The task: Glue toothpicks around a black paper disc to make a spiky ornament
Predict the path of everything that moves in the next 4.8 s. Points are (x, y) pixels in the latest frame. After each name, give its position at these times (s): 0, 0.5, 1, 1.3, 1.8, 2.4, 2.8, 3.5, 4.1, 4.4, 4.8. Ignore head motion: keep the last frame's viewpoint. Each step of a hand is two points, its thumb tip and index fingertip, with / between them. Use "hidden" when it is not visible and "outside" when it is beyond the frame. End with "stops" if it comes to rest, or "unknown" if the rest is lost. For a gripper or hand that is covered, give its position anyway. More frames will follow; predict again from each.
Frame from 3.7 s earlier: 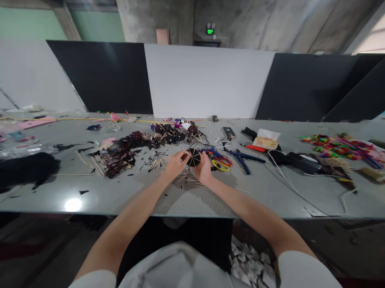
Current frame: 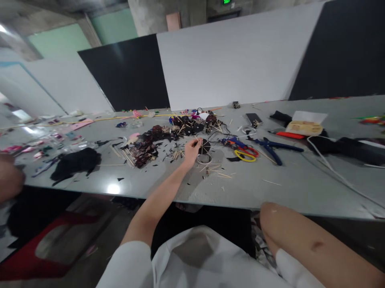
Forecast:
black paper disc with toothpick spokes: (203, 146) (204, 147) (204, 147) (205, 148) (206, 148) (207, 152) (210, 155) (211, 158) (211, 158) (211, 159) (209, 154)
left hand: (201, 141)/(202, 141) (201, 140)/(203, 141) (202, 141)/(203, 142) (202, 142)/(203, 143) (204, 143)/(205, 143) (208, 145)/(209, 147) (212, 149)/(211, 150) (214, 151)/(213, 152) (214, 152)/(213, 153) (215, 153)/(213, 154) (211, 147)/(210, 149)

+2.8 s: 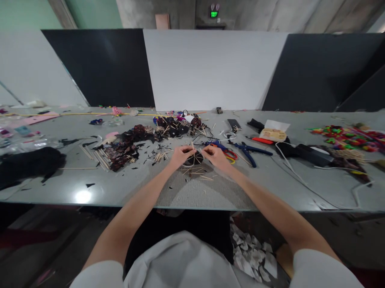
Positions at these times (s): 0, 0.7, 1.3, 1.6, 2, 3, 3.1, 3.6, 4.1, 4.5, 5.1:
left hand: (197, 150)/(196, 152) (198, 153)/(197, 153) (199, 154)/(197, 155) (199, 155)/(197, 156) (195, 149)/(194, 151) (192, 146)/(192, 150) (192, 146)/(192, 150) (192, 146)/(191, 148) stops

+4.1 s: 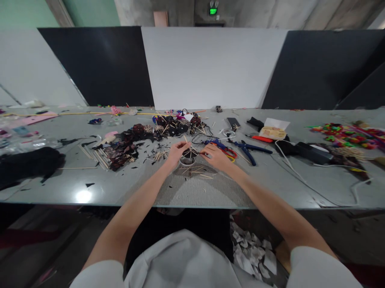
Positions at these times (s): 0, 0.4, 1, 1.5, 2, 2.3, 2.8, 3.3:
black paper disc with toothpick spokes: (190, 152) (189, 152) (191, 154) (191, 154) (195, 158) (189, 152) (182, 150) (181, 150)
left hand: (191, 144)/(189, 146) (191, 144)/(188, 147) (192, 145)/(188, 149) (192, 145)/(188, 150) (198, 150)/(194, 153) (189, 143)/(187, 146) (180, 141)/(180, 144) (182, 143)/(181, 145)
right hand: (201, 155)/(199, 156) (201, 155)/(200, 156) (201, 155)/(199, 156) (202, 157)/(199, 157) (198, 155)/(198, 156) (199, 156)/(197, 158) (196, 170)/(197, 170) (195, 173)/(197, 167)

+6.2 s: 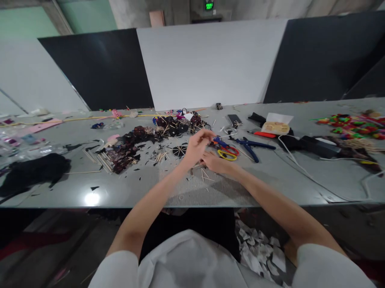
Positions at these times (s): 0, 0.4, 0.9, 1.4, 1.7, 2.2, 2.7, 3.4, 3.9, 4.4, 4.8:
small bunch of toothpicks: (202, 164) (201, 156) (202, 150) (199, 148) (200, 147) (200, 146) (200, 147) (201, 149) stops
left hand: (210, 139)/(216, 139) (195, 145)/(198, 145) (205, 147)/(203, 151) (200, 144)/(198, 147) (201, 145)/(201, 147) (202, 146)/(201, 147) (202, 146)/(200, 148) (203, 151)/(201, 153) stops
right hand: (203, 159)/(203, 164) (204, 155)/(202, 156) (203, 148)/(203, 151) (200, 149)/(202, 155) (201, 148)/(203, 154) (202, 148)/(202, 153) (199, 152)/(201, 149) (200, 162)/(199, 140) (199, 162)/(198, 144) (199, 164)/(198, 144) (200, 161)/(197, 144)

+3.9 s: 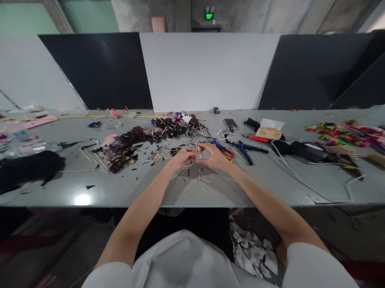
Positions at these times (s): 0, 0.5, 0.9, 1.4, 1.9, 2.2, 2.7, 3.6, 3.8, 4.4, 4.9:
small bunch of toothpicks: (198, 150) (199, 152) (199, 152) (198, 152) (198, 151) (199, 152) (199, 151) (200, 152) (199, 152) (191, 144) (192, 144)
left hand: (200, 153)/(199, 154) (200, 152)/(200, 153) (200, 152)/(200, 154) (201, 153)/(200, 153) (201, 152)/(201, 153) (201, 153)/(201, 154) (202, 155)/(201, 157) (202, 155)/(202, 155) (202, 153)/(201, 155) (194, 144)/(193, 145) (195, 145)/(194, 147)
right hand: (196, 163)/(196, 145) (196, 165)/(195, 146) (197, 162)/(195, 146) (197, 162)/(196, 145) (197, 162)/(196, 145) (198, 162)/(196, 146) (198, 161)/(197, 144) (198, 161)/(196, 146) (197, 161)/(196, 145) (202, 173)/(202, 173) (203, 153)/(203, 154)

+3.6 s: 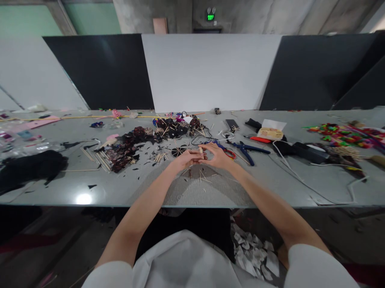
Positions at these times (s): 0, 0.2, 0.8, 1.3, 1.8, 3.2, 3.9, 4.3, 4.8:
small bunch of toothpicks: (201, 152) (201, 152) (192, 144) (193, 145) (197, 147) (199, 147) (199, 149) (200, 150) (201, 151)
left hand: (204, 156)/(204, 155) (203, 154)/(203, 156) (195, 144)/(195, 146) (197, 146)/(196, 147) (201, 148)/(200, 149) (201, 148)/(201, 148) (202, 149)/(201, 151) (202, 149)/(200, 152) (203, 152)/(203, 153)
right hand: (199, 161)/(197, 146) (199, 161)/(197, 145) (203, 173)/(203, 173) (204, 153)/(204, 154) (201, 150)/(203, 150) (202, 149)/(201, 152) (201, 151)/(204, 156) (197, 166)/(199, 142) (199, 162)/(198, 144)

